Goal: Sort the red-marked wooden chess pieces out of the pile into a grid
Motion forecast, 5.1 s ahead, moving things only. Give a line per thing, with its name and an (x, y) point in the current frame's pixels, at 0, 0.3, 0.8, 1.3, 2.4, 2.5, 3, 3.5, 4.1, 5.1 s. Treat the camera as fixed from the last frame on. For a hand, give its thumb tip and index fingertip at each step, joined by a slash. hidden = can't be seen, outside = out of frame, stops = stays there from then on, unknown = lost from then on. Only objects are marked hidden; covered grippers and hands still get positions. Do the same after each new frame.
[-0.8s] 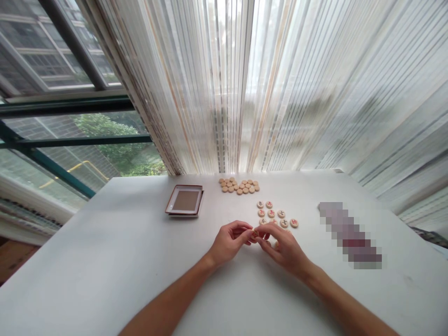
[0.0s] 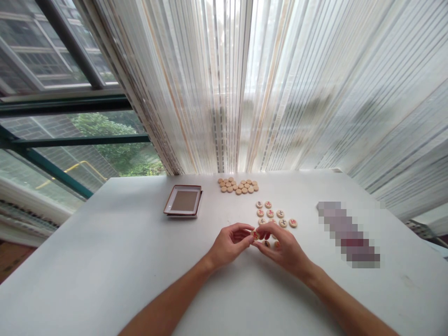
right hand: (258, 242)/(258, 235) (276, 223)/(272, 215) (262, 239)/(258, 233) (261, 239)/(259, 236) (261, 241)/(258, 235) (260, 241)/(258, 235) (259, 243)/(256, 237) (258, 245)/(254, 240) (259, 241)/(256, 236) (259, 238)/(263, 239)

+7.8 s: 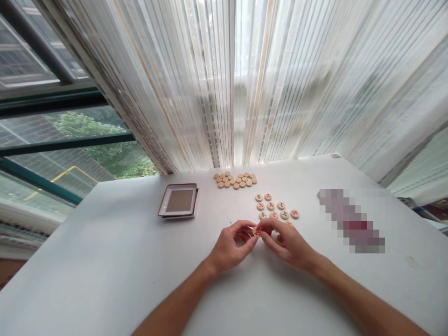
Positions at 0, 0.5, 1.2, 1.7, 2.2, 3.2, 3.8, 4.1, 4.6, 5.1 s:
round wooden chess piece with red character: (257, 231) (259, 235) (252, 231) (247, 228) (253, 228) (265, 227) stops
left hand: (258, 239)/(257, 227) (261, 245)/(261, 233) (253, 239)/(254, 229) (248, 235)/(250, 225) (259, 231)/(265, 230) (263, 231)/(269, 227) (263, 231)/(267, 228) (257, 223)/(261, 222) (255, 182)/(255, 177) (225, 174)/(222, 175)
right hand: (263, 234)/(259, 232) (259, 237)/(264, 238) (291, 198)/(289, 197) (296, 189)/(295, 191) stops

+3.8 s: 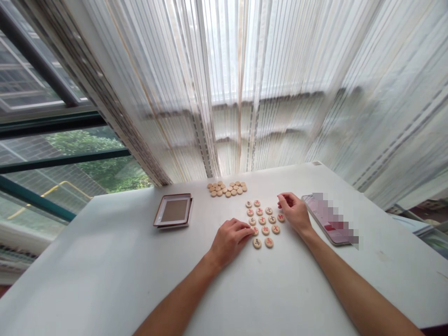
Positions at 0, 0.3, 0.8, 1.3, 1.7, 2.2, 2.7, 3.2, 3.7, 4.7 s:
round wooden chess piece with dark character: hidden hidden hidden hidden hidden (248, 224) (245, 233) (247, 235) (241, 233) (246, 232)
left hand: (252, 235)/(256, 232) (246, 228)/(250, 226) (245, 189)/(245, 185) (217, 183)/(215, 185) (204, 199)/(208, 201) (247, 232)/(249, 223) (245, 236)/(245, 234) (244, 234)/(246, 232) (239, 227)/(241, 227) (247, 237)/(246, 229)
right hand: (279, 195)/(278, 198) (279, 195)/(278, 198) (279, 194)/(278, 197) (280, 194)/(278, 198) (281, 194)/(279, 197) (256, 230)/(250, 227) (250, 239)/(246, 238) (249, 240)/(247, 232) (262, 223)/(257, 216) (252, 237)/(247, 233)

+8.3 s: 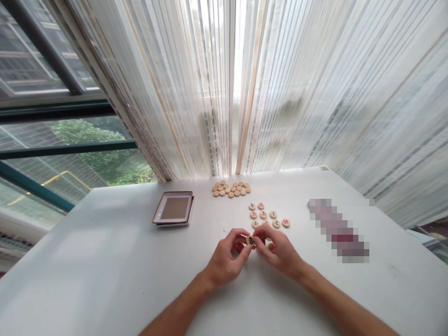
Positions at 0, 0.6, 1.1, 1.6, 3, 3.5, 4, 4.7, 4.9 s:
round wooden chess piece with dark character: (251, 241) (250, 239) (246, 242) (248, 236) (249, 240) (241, 237) (240, 209) (244, 207) (244, 206)
left hand: (252, 248)/(250, 236) (247, 240)/(248, 235) (248, 239)/(246, 236) (249, 241)/(248, 232) (248, 240)/(248, 236) (241, 230)/(239, 232) (246, 208)/(244, 206) (246, 204)/(246, 206) (246, 205)/(246, 201)
right hand: (255, 239)/(255, 242) (253, 245)/(251, 239) (251, 247)/(248, 242) (254, 241)/(250, 236) (252, 246)/(249, 241) (292, 203)/(290, 201) (292, 199)/(289, 197) stops

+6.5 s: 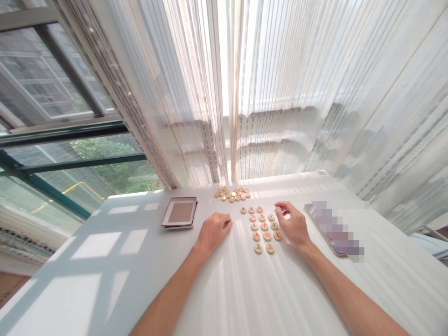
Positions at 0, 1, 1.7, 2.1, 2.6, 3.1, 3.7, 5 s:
left hand: (228, 222)/(231, 223) (248, 240)/(246, 237) (246, 236)/(247, 233) (246, 234)/(248, 231) (244, 232)/(247, 230) (244, 232)/(244, 233) (245, 234)/(246, 232) (247, 238)/(247, 231)
right hand: (278, 209)/(275, 207) (255, 243)/(247, 239) (254, 238)/(248, 235) (253, 236)/(250, 235) (251, 237)/(248, 232) (249, 246)/(246, 240) (250, 240)/(249, 237) (251, 239)/(249, 233)

